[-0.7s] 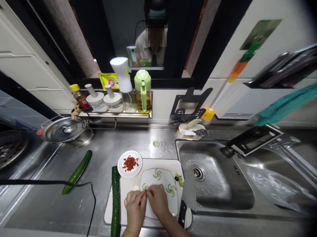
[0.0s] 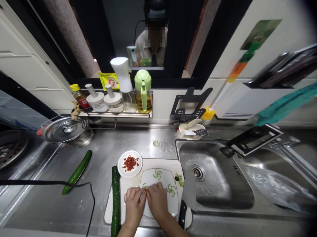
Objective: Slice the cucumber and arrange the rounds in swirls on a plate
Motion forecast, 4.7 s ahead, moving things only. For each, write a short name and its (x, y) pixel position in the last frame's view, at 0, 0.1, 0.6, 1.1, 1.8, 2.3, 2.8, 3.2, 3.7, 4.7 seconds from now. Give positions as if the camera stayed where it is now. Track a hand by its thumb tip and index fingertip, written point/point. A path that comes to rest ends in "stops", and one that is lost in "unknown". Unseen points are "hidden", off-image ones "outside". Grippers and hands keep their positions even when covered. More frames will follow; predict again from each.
red goji berry: hidden hidden hidden hidden hidden hidden (125, 170) (156, 175) hidden hidden
left hand: (144, 192)/(146, 188) (144, 192)/(146, 188) (144, 192)/(145, 188) (144, 192)/(146, 189) (138, 189)/(139, 185) (121, 169)/(122, 167) (125, 171)/(125, 170) (154, 175)/(156, 176) (155, 174)/(158, 176) (156, 174)/(158, 173)
right hand: (149, 189)/(148, 194) (149, 190)/(148, 193) (148, 190)/(147, 193) (149, 190)/(148, 193) (152, 192)/(151, 195) (154, 196)/(152, 198) (159, 195)/(156, 198) (164, 182)/(162, 184) (162, 179)/(158, 176) (163, 179)/(159, 175)

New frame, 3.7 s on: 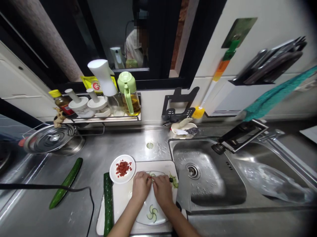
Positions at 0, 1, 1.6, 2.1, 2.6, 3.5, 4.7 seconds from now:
left hand: (148, 178)/(151, 179) (149, 177)/(151, 176) (150, 177)/(153, 178) (149, 176)/(151, 177) (149, 176)/(151, 176) (115, 176)/(116, 177) (163, 192)/(165, 194)
right hand: (155, 181)/(151, 179) (156, 181)/(152, 178) (155, 181)/(151, 178) (155, 180)/(151, 178) (156, 180)/(152, 177) (155, 193)/(151, 189) (173, 200)/(169, 197)

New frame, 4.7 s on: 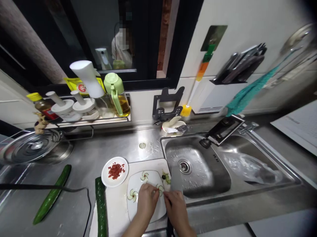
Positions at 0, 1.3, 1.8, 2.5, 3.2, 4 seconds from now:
red goji berry: (158, 190) (160, 188) (160, 189) hidden hidden (151, 190)
red goji berry: hidden hidden hidden hidden (106, 177) (140, 208)
left hand: (156, 189)/(159, 191) (157, 190)/(160, 190) (157, 191)/(159, 190) (107, 182)/(108, 179) (108, 178)/(109, 177) (142, 208)/(145, 209)
right hand: (166, 196)/(162, 193) (163, 191)/(159, 190) (164, 190)/(160, 188) (153, 193)/(148, 192) (149, 199)/(144, 198) (155, 204)/(151, 203)

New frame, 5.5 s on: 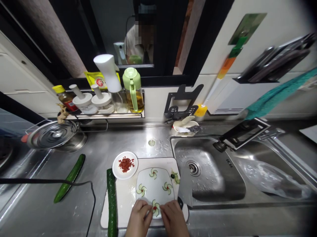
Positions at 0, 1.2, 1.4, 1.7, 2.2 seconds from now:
left hand: (151, 209)/(154, 207) (142, 202)/(140, 197) (142, 200)/(138, 196) (136, 197)/(135, 192) (133, 195)/(132, 189)
right hand: (163, 210)/(159, 208) (175, 199)/(171, 189) (174, 196)/(170, 188) (172, 189)/(169, 187) (168, 192)/(165, 180)

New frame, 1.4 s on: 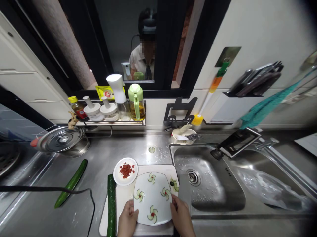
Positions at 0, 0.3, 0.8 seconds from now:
large square white plate: (153, 197) (150, 193) (149, 190)
left hand: (141, 206)/(137, 202) (135, 201)/(134, 197) (133, 198)/(132, 193)
right hand: (173, 203)/(169, 195) (170, 194)/(167, 192) (166, 195)/(163, 184)

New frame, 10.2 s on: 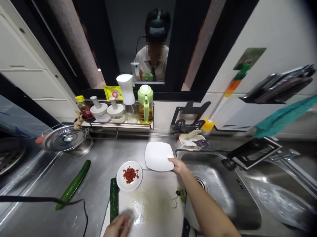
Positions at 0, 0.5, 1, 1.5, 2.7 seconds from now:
cucumber with a cut end: (114, 201) (114, 201) (114, 201) (114, 203) (144, 221)

